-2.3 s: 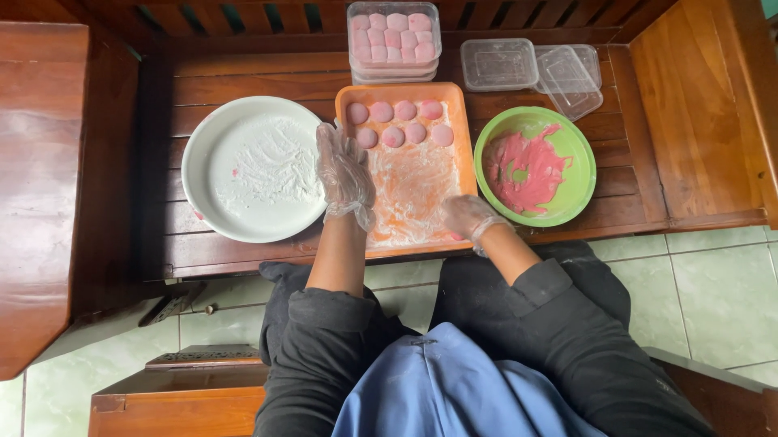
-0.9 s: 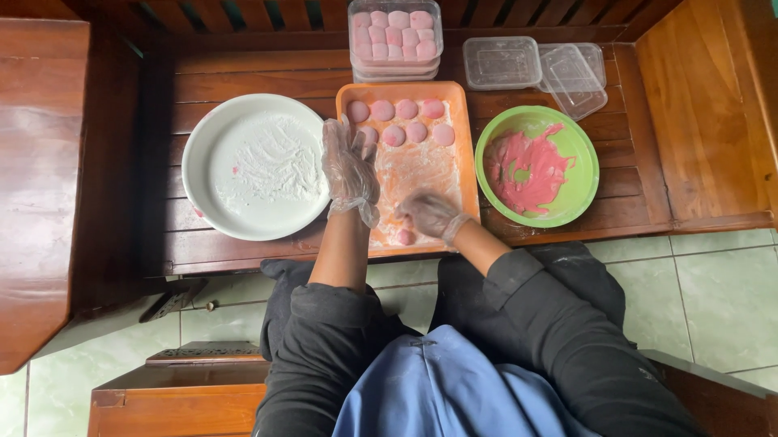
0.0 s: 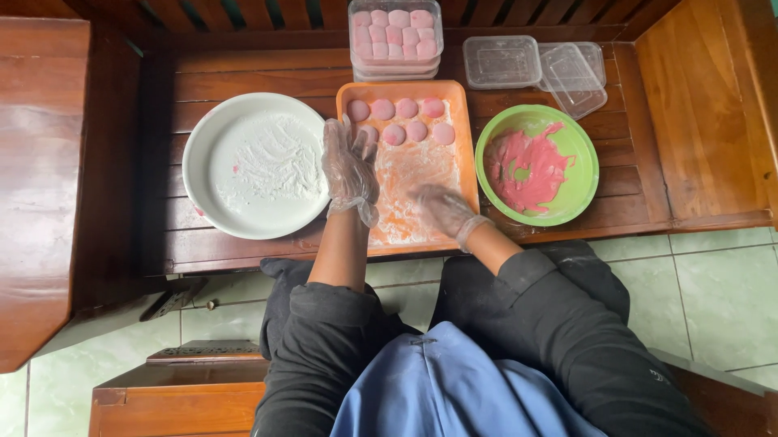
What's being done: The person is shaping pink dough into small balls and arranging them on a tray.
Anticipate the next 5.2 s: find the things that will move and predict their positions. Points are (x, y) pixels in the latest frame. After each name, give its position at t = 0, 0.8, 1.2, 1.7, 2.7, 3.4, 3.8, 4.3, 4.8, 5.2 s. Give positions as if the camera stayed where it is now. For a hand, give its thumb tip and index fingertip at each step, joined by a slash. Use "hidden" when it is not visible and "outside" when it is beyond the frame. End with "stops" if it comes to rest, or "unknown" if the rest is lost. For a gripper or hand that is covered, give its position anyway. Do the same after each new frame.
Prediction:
small pink dough ball: hidden hidden (447, 158) (446, 153) hidden (423, 165) (418, 169) (419, 169) (421, 168) hidden
left hand: (329, 121)/(332, 118) (336, 119)/(339, 113) (442, 144)/(448, 139) (440, 146)/(441, 146) (435, 152)/(440, 127) (419, 133)/(429, 116) (424, 132)/(420, 138) (426, 126)/(417, 135) (422, 129)/(423, 129) (419, 131)/(433, 127)
right hand: (422, 211)/(409, 199) (424, 221)/(423, 217) (442, 170)/(447, 131) (433, 159)/(445, 132) (392, 163)/(391, 125) (444, 125)/(431, 96) (439, 135)/(428, 103) (411, 164)/(408, 153) (413, 163)/(409, 151) (412, 168)/(410, 157)

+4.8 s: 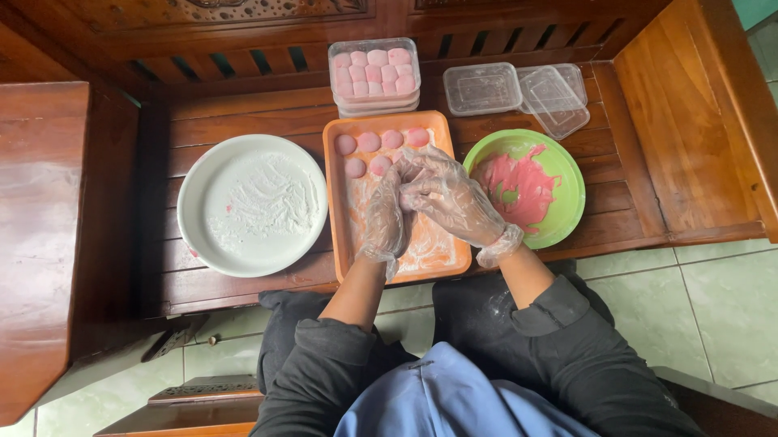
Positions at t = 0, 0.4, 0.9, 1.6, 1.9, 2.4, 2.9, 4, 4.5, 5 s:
small pink dough ball: (406, 199) hidden hidden (417, 203) (417, 203) (434, 209) hidden hidden hidden hidden
left hand: (405, 162)/(407, 161) (402, 163)/(416, 158) (407, 171)/(414, 158) (415, 180)/(416, 158) (414, 178)/(416, 157) (423, 188)/(426, 168) (418, 187)/(416, 160) (419, 191)/(419, 163) (384, 194)/(385, 160) (419, 208)/(426, 183)
right hand: (398, 195)/(392, 184) (397, 200)/(395, 189) (419, 195)/(412, 187) (421, 189)/(417, 195) (421, 190)/(418, 191) (434, 151)/(432, 124) (380, 197)/(379, 164) (429, 167)/(413, 144) (393, 199)/(382, 166) (440, 152)/(423, 138)

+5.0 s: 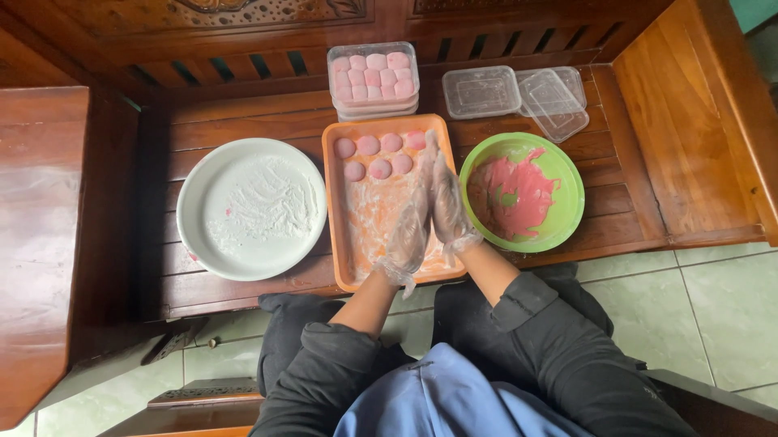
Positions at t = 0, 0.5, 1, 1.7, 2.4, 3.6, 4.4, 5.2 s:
left hand: (421, 206)/(428, 182) (411, 196)/(423, 165) (404, 187)/(417, 156) (428, 194)/(421, 166) (421, 197)/(415, 167) (406, 190)/(398, 160) (413, 195)/(406, 167) (402, 192)/(390, 158)
right hand: (443, 150)/(425, 137) (386, 195)/(385, 162) (439, 152)/(418, 131) (414, 172)/(411, 157) (397, 197)/(395, 172) (415, 178)/(423, 146) (431, 170)/(423, 158) (430, 169)/(423, 153)

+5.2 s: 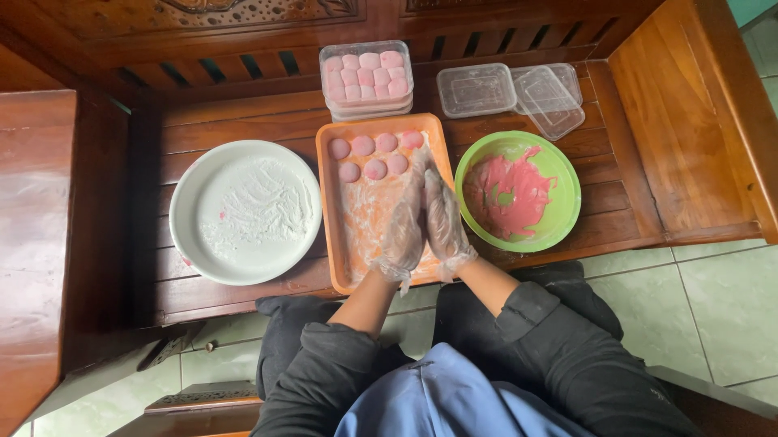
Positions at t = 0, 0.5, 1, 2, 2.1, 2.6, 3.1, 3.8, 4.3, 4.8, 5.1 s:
small pink dough ball: hidden hidden hidden (394, 200) (394, 199) (390, 196) hidden hidden (421, 178) stops
left hand: (399, 190)/(387, 156) (394, 187)/(378, 150) (410, 193)/(401, 162) (374, 173)/(388, 163) (375, 172)/(391, 164) (366, 160)/(391, 157) (324, 172)/(338, 158) (339, 168)/(353, 161) (455, 205)/(453, 187) (489, 245)/(485, 227) (495, 244)/(484, 237)
right hand: (427, 167)/(419, 151) (377, 211)/(379, 172) (419, 169)/(425, 144) (386, 201)/(388, 168) (388, 199)/(394, 156) (390, 200)/(389, 175) (401, 194)/(402, 180) (416, 181)/(420, 180) (489, 164)/(473, 158) (478, 199)/(466, 188) (476, 200)/(474, 197)

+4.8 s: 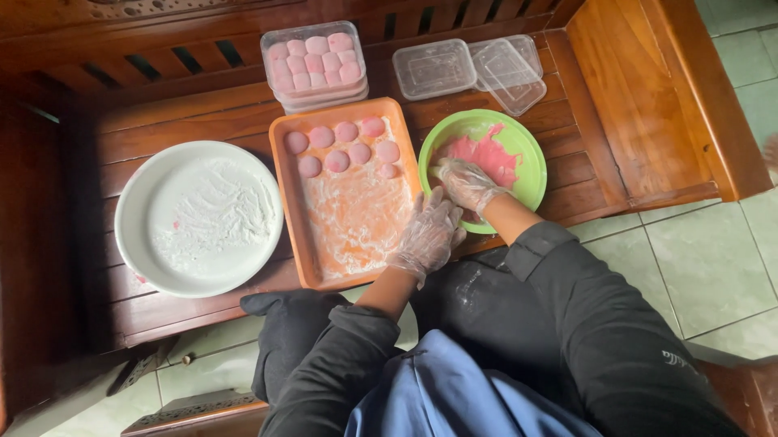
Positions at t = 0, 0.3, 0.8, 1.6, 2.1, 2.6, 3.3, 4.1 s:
stretchy piece of pink dough: hidden hidden hidden hidden hidden (479, 137) (412, 168) (398, 200)
left hand: (463, 233)/(458, 214) (470, 231)/(458, 225) (471, 233)/(459, 224) (470, 233)/(458, 225) (470, 231)/(458, 223) (471, 203)/(468, 178) (426, 173)/(405, 146) (393, 212)/(370, 177)
right hand: (449, 186)/(436, 176) (447, 187)/(445, 184) (454, 180)/(454, 185) (449, 183)/(444, 179) (461, 186)/(455, 179) (470, 143)/(473, 127) (415, 178)/(414, 149) (378, 218)/(386, 190)

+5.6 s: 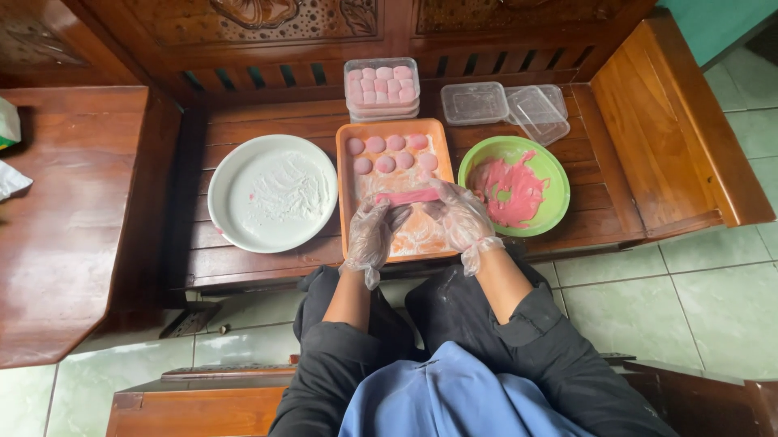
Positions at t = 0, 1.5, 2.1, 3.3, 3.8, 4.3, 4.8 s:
stretchy piece of pink dough: (407, 197) (401, 170) (399, 170) (406, 173) (403, 170) (413, 175) (413, 177)
left hand: (388, 197)/(384, 203) (388, 165)/(396, 162) (383, 166)/(389, 164) (388, 168)/(387, 171) (377, 170)/(391, 168) (419, 178)/(408, 166) (417, 180)/(412, 175)
right hand: (437, 186)/(435, 187) (407, 159)/(414, 152) (390, 175)/(404, 146) (444, 153)/(443, 153) (431, 156)/(433, 148) (390, 175)/(419, 162) (403, 175)/(406, 166)

